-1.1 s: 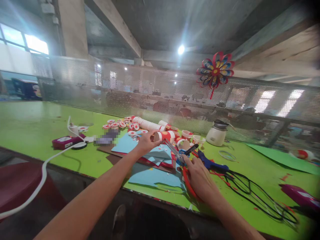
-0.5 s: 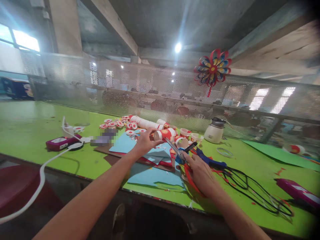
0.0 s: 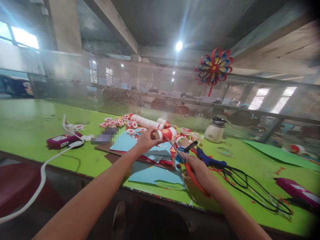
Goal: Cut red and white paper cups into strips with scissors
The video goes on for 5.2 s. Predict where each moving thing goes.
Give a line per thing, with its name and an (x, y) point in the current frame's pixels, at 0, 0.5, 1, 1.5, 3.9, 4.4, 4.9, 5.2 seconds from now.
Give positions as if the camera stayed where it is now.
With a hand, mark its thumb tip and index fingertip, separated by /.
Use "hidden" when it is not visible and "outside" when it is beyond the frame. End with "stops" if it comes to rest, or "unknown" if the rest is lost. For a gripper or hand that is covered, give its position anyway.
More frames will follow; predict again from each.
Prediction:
left hand: (164, 142)/(159, 133) (164, 142)/(160, 131) (164, 138)/(160, 131) (165, 140)/(161, 131) (162, 134)/(160, 133) stops
right hand: (184, 172)/(178, 153) (185, 166)/(178, 153) (185, 168)/(176, 156) (184, 167)/(177, 160) (182, 164)/(176, 162) unknown

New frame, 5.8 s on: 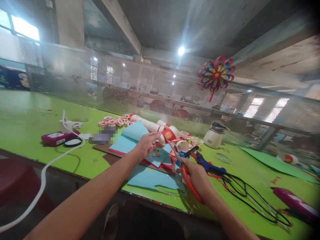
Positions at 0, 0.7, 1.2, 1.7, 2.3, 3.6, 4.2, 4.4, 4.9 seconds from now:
red-handled scissors: (182, 167) (185, 169) (185, 168) (186, 168) (188, 169) stops
left hand: (163, 134)/(163, 135) (164, 136)/(163, 137) (164, 135)/(164, 134) (164, 135)/(164, 132) (166, 137)/(165, 133) (168, 138)/(165, 131) (169, 138)/(166, 132) (167, 136)/(166, 132) (167, 137)/(165, 136)

